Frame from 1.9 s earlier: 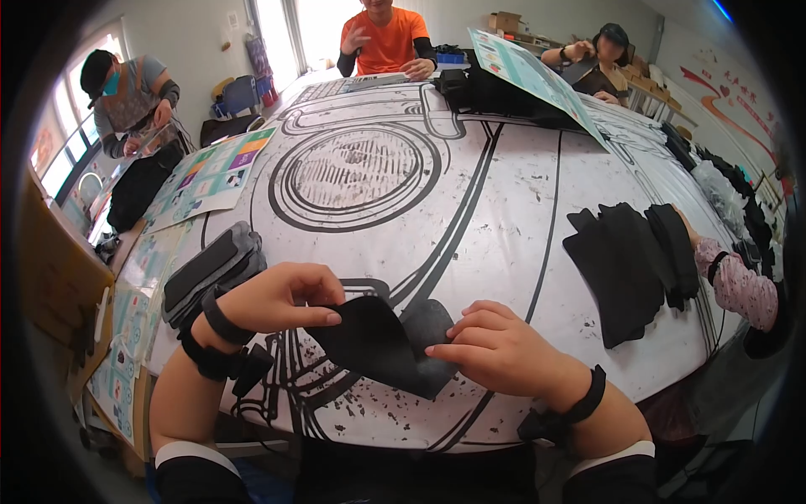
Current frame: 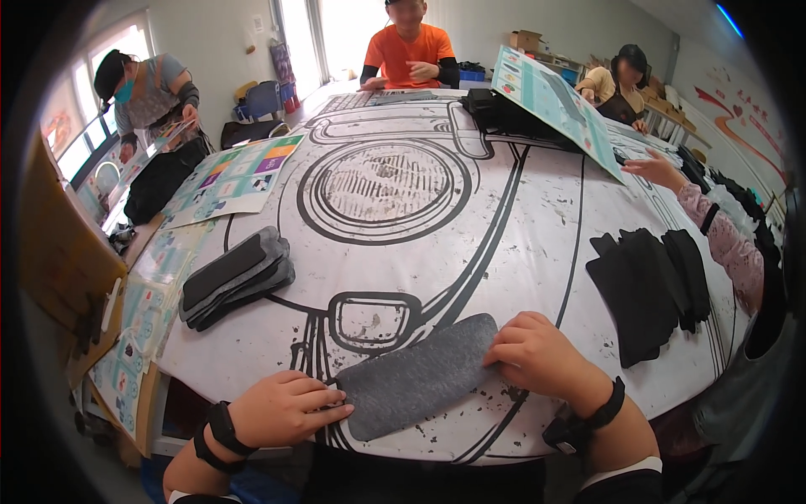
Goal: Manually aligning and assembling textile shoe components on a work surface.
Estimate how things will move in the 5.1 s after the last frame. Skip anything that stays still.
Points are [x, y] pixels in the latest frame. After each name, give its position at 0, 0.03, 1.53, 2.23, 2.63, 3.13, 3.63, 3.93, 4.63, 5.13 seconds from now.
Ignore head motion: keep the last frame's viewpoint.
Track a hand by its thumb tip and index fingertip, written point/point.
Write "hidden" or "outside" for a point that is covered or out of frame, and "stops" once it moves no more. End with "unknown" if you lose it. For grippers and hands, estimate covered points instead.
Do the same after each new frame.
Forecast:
left hand: [313, 427]/[352, 410] [313, 427]/[351, 410] [335, 407]/[349, 400] [329, 409]/[343, 400] [333, 409]/[340, 403] [333, 412]/[340, 406] [333, 417]/[346, 411] [334, 419]/[343, 413] [334, 423]/[340, 412] [329, 424]/[340, 411]
right hand: [503, 365]/[491, 366] [503, 365]/[491, 366] [505, 365]/[493, 365] [505, 365]/[490, 362] [508, 369]/[494, 361] [502, 382]/[498, 369] [487, 391]/[500, 371] [488, 371]/[501, 367] [511, 347]/[509, 340] [508, 339]/[494, 329]

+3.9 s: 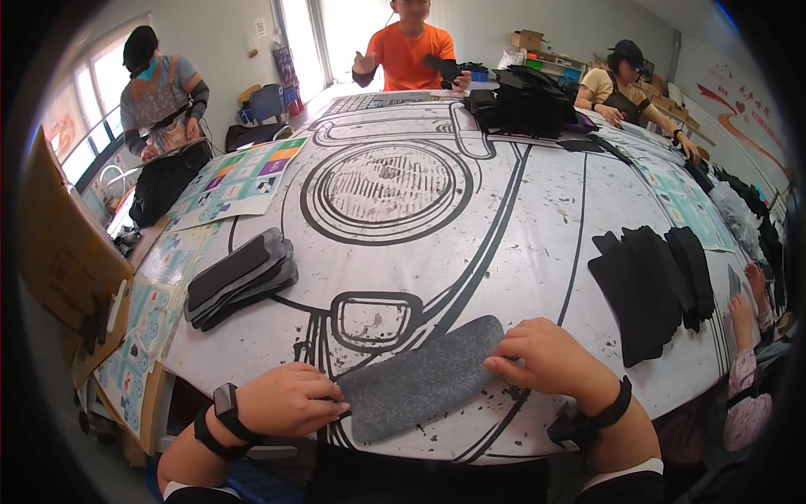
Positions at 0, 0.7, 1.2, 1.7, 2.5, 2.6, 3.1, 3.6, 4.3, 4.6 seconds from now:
left hand: [336, 417]/[345, 411] [336, 421]/[342, 410] [331, 422]/[342, 409] [321, 420]/[337, 403] [336, 428]/[352, 411] [347, 440]/[364, 425] [345, 446]/[362, 432] [332, 440]/[349, 429] stops
right hand: [489, 370]/[503, 366] [513, 345]/[511, 339] [510, 338]/[496, 328] [513, 340]/[502, 337] [515, 337]/[507, 333] [515, 336]/[507, 333] [523, 340]/[512, 337] [529, 339]/[517, 337] [525, 337]/[520, 337] [523, 336]/[517, 338]

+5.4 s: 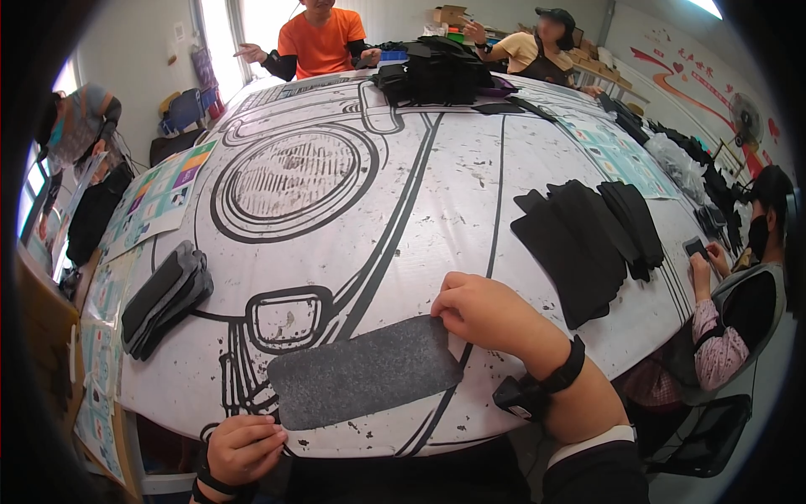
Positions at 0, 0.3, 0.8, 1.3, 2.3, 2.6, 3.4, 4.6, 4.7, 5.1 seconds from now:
black foam insert: [563, 263] [563, 263] [563, 263] [563, 263] [563, 263] [563, 263] [563, 263] [557, 259] [557, 259] [544, 262]
left hand: [278, 446]/[284, 438] [277, 443]/[282, 432] [277, 443]/[283, 435] [281, 439]/[278, 432] [251, 431]/[231, 420] [248, 429]/[230, 422] stops
right hand: [447, 314]/[442, 316] [449, 314]/[442, 315] [449, 313]/[443, 314] [448, 307]/[447, 306] [432, 323]/[431, 321] [432, 324]/[432, 322] [446, 312]/[448, 310] [539, 267]/[547, 236] [543, 264]/[550, 233] [555, 245]/[548, 222]

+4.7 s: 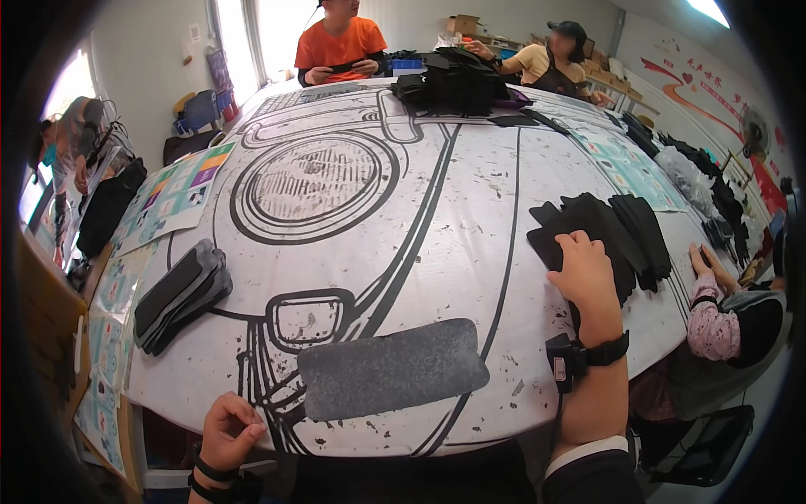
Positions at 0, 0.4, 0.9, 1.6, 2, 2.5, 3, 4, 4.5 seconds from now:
black foam insert: [569, 268] [557, 271] [550, 267] [470, 276] [414, 419] [385, 419] [409, 431] [390, 410] [385, 410]
right hand: [556, 273]/[563, 244] [568, 255]/[561, 233] [550, 260]/[552, 246] [500, 280]/[481, 254] [400, 458]/[381, 461] [494, 429]/[497, 379] [503, 400]/[500, 390] [488, 415]/[495, 419] [482, 419]/[492, 421]

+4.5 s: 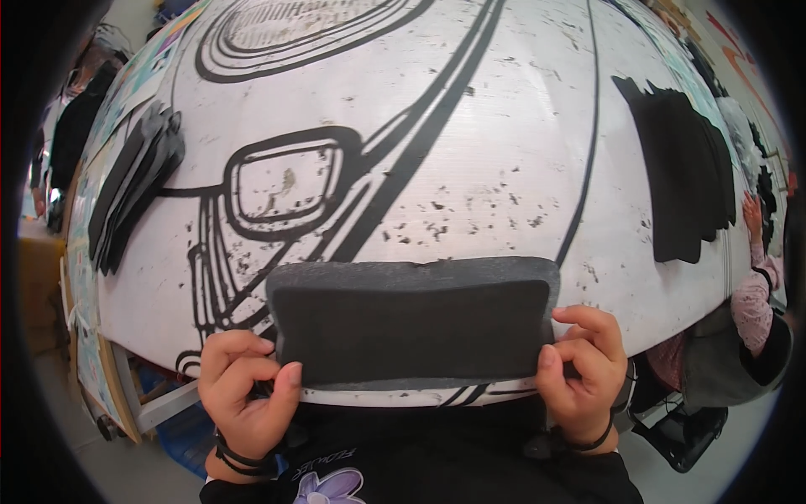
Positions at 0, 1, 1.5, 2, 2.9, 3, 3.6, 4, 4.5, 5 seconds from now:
grey fabric panel with black reverse: [413, 324] [413, 324] [413, 324] [413, 324] [413, 324] [413, 324] [413, 324] [403, 355] [416, 334] [413, 402]
black foam insert: [412, 333] [430, 324] [422, 329] [408, 315] [413, 347] [413, 347] [413, 347] [404, 378] [405, 394] [406, 418]
left hand: [295, 369]/[275, 376] [320, 359]/[301, 372] [303, 359]/[287, 373] [284, 362]/[255, 367] [208, 377]/[209, 357] [207, 383]/[205, 359] [386, 394]/[362, 305] [307, 396]/[327, 366] [289, 351]/[242, 247] [230, 377]/[131, 386]
right hand: [539, 353]/[551, 358] [556, 346]/[567, 354] [538, 346]/[553, 358] [536, 338]/[574, 336] [380, 391]/[391, 311] [378, 392]/[388, 312] [428, 397]/[453, 305] [509, 387]/[503, 339] [538, 328]/[531, 310] [561, 407]/[558, 410]

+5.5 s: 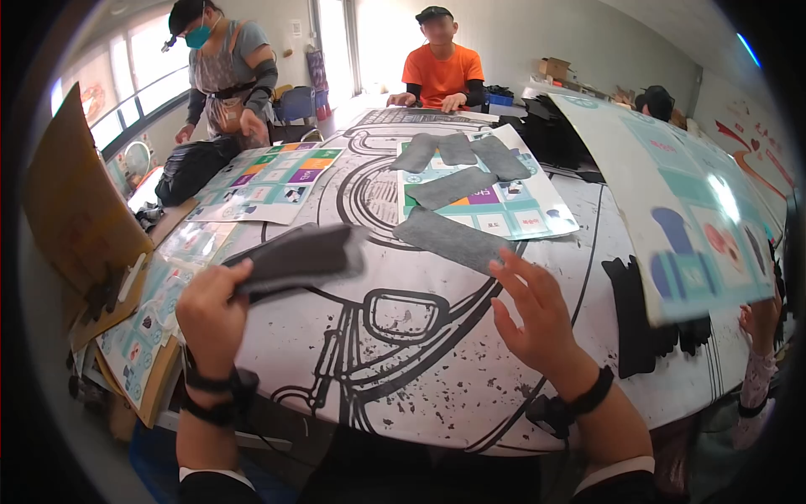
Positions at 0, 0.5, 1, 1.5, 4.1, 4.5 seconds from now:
grey fabric panel with black reverse: [296, 262] [267, 263] stops
black foam insert: [296, 258] [266, 259] stops
laminated teal poster with fruit pictures: [674, 202] [674, 202] [654, 301] [403, 93] [238, 155] [238, 155]
left hand: [237, 293]/[245, 270] [248, 280]/[253, 257] [615, 391]/[606, 294] [245, 141]/[219, 97] [463, 180]/[414, 60] [317, 135]/[242, 43]
right hand: [500, 306]/[492, 271] [503, 304]/[506, 276] [536, 294]/[540, 266] [508, 299]/[514, 271] unknown

